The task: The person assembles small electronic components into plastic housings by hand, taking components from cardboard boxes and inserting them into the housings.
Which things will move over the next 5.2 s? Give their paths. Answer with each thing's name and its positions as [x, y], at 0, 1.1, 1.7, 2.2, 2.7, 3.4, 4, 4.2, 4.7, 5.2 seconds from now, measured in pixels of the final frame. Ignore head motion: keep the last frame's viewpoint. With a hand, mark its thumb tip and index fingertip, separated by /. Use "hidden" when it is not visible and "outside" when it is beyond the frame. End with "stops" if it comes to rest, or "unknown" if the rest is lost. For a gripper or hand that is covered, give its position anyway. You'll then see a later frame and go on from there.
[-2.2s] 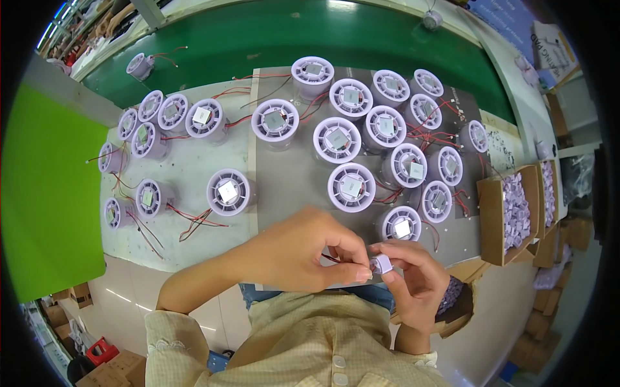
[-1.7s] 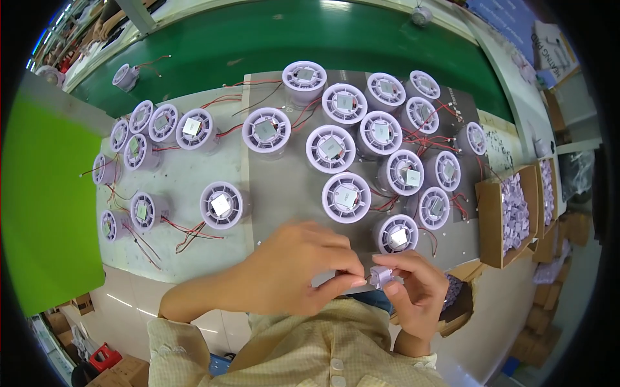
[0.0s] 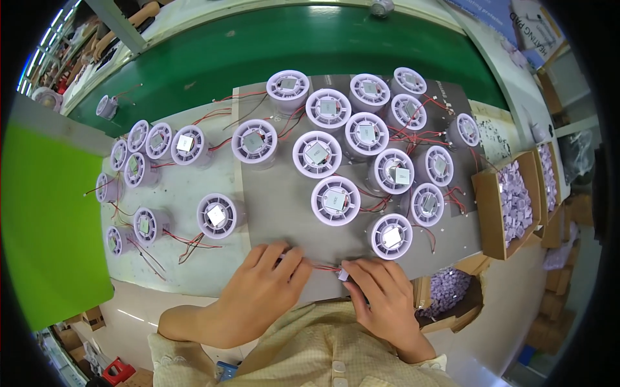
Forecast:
round purple housing with wires: [279, 263] [305, 300] [309, 314] [315, 306] [317, 294] [177, 57] [142, 74] stops
small purple plastic connector: [344, 275] [336, 296] [345, 313] [353, 302] [352, 286] [198, 49] [166, 61] [156, 66] stops
round purple housing with wires: [382, 7] [382, 7] [382, 7] [382, 7] [382, 7] hidden hidden hidden hidden [267, 117]
left hand: [290, 295]/[303, 267] [322, 324]/[326, 275] [328, 335]/[337, 284] [341, 328]/[342, 271] [345, 310]/[346, 259] [198, 80]/[183, 51] [239, 36]/[240, 14] [276, 29]/[282, 7] [271, 22]/[285, 1] [251, 155]/[254, 115]
right hand: [353, 285]/[349, 263] [338, 305]/[337, 281] [338, 321]/[342, 297] [349, 305]/[350, 286] [354, 283]/[352, 263] [502, 205]/[512, 184] [496, 210]/[503, 201] [492, 213]/[501, 202] [497, 211]/[497, 197] [504, 206]/[507, 194]

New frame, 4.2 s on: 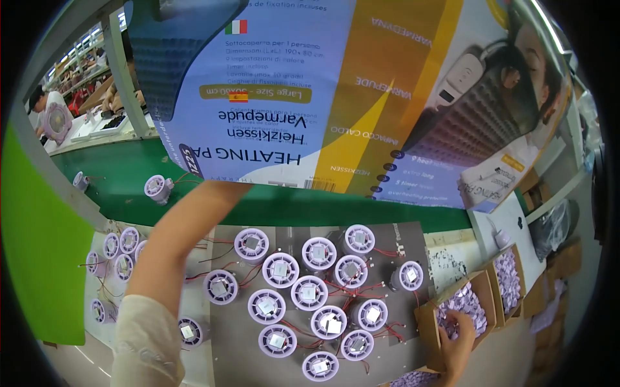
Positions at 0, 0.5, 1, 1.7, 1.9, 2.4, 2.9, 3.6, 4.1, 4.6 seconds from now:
round purple housing with wires: hidden hidden [220, 304] [260, 386] outside [236, 383] [216, 364] stops
small purple plastic connector: hidden hidden hidden [347, 382] [334, 383] [300, 377] [303, 377] outside outside outside
left hand: [257, 167]/[265, 146] [253, 163]/[268, 143] [218, 302]/[221, 280] outside/[254, 386] outside/[251, 385] [249, 385]/[241, 356] [238, 376]/[251, 367] outside outside [263, 376]/[277, 369]
right hand: [442, 330]/[451, 321] [446, 328]/[446, 318] [452, 325]/[456, 314] outside/[350, 363] outside/[336, 365] [296, 386]/[308, 370] [302, 384]/[310, 368] outside/[310, 379] outside outside/[297, 380]

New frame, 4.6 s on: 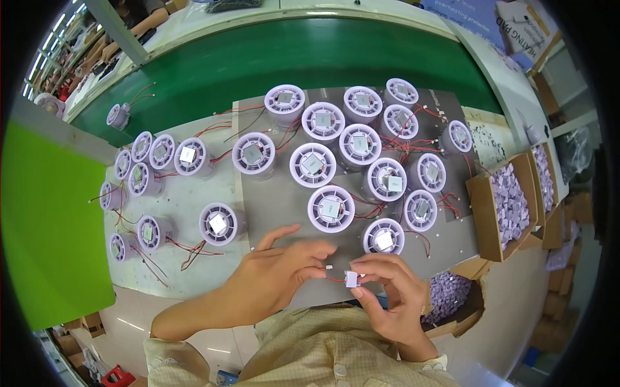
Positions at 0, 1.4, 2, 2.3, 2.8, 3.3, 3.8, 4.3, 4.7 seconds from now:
round purple housing with wires: [252, 263] [252, 263] [276, 287] [280, 281] [285, 291] [300, 296] [305, 298] [310, 281] [319, 281]
small purple plastic connector: [352, 280] [345, 292] [310, 291] [308, 288] [325, 294] [342, 297] [350, 301] [353, 279] [362, 273]
left hand: [314, 270]/[332, 253] [307, 294]/[309, 289] [275, 300]/[286, 265] [285, 302]/[281, 255] [310, 320]/[288, 260] [328, 323]/[307, 263] [331, 324]/[317, 264] [338, 312]/[323, 255] [344, 299]/[329, 259]
right hand: [354, 289]/[356, 267] [354, 301]/[350, 282] [324, 298]/[315, 279] [317, 298]/[311, 278] [333, 302]/[324, 278] [341, 303]/[333, 284] [349, 305]/[337, 292] [350, 291]/[345, 264] [360, 281]/[353, 248]

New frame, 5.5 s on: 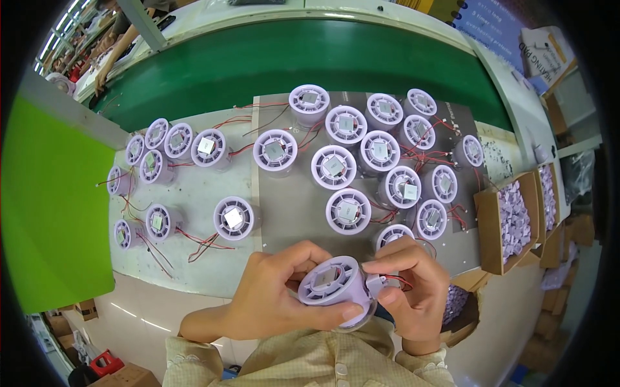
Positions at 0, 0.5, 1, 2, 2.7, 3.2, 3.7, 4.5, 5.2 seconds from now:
round purple housing with wires: [335, 288] [335, 285] [329, 303] [335, 378] outside [176, 66] [165, 83] [137, 81] [137, 81]
small purple plastic connector: [375, 284] [382, 286] [382, 306] [416, 339] outside [199, 48] [179, 75] [152, 72] [152, 72]
round purple housing with wires: [233, 218] [233, 218] [233, 218] [233, 218] [233, 218] [233, 218] [233, 218] [283, 263] [286, 281]
left hand: [354, 313]/[334, 270] [352, 320]/[334, 254] [355, 322]/[340, 247] [382, 317]/[370, 229] [361, 283]/[342, 192] [198, 72]/[190, 63] [182, 83]/[163, 79] [286, 279]/[295, 248] [303, 304]/[278, 262]
right hand: [366, 295]/[367, 266] [361, 302]/[371, 270] [357, 302]/[369, 285] [391, 280]/[409, 270] [385, 267]/[421, 209] [499, 227]/[517, 195] [511, 225]/[519, 208] [517, 217]/[522, 204] [381, 269]/[393, 228]

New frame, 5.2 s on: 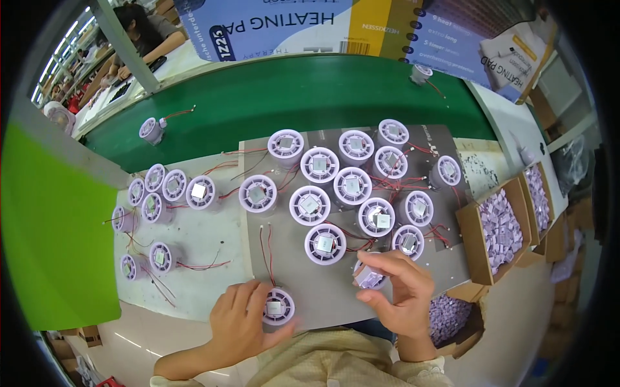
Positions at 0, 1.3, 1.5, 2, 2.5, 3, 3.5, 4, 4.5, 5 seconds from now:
small purple plastic connector: [367, 276] [358, 284] [352, 287] [354, 290] [354, 288] [348, 289] [351, 287] [557, 206] hidden hidden
left hand: [293, 327]/[267, 290] [303, 296]/[307, 287] [316, 297]/[319, 288] [327, 307]/[331, 298] [321, 305]/[327, 297] [316, 306]/[320, 302] [323, 303]/[325, 297] [311, 281]/[308, 277] [293, 265]/[290, 263] [297, 283]/[296, 278]
right hand: [356, 292]/[364, 255] [370, 287]/[350, 267] [364, 288]/[348, 268] [364, 297]/[355, 272] [362, 294]/[353, 270] [356, 296]/[348, 271] [356, 294]/[355, 268] [553, 210]/[559, 203] [484, 245]/[490, 233] [454, 264]/[461, 238]

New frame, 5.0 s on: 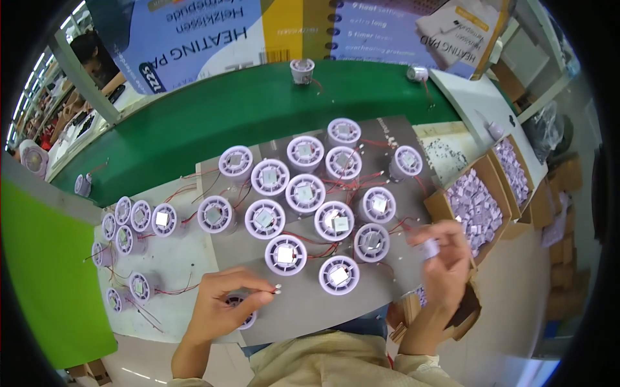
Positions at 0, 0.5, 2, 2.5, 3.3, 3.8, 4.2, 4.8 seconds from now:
small purple plastic connector: [429, 248] [338, 283] hidden hidden hidden hidden hidden hidden
small purple plastic connector: hidden hidden hidden hidden [373, 265] [304, 275] [300, 284] [301, 292]
left hand: [270, 295]/[268, 290] [284, 306]/[284, 299] [257, 297]/[253, 293] [254, 289]/[250, 287] [271, 301]/[270, 296] [282, 294]/[284, 291] [282, 302]/[285, 298] [287, 299]/[287, 297]
right hand: [427, 258]/[432, 230] [346, 291]/[340, 265] [504, 205]/[513, 190] [467, 215]/[474, 202] [373, 278]/[378, 235] [304, 292]/[294, 270] [304, 292]/[297, 271] [310, 296]/[288, 282]

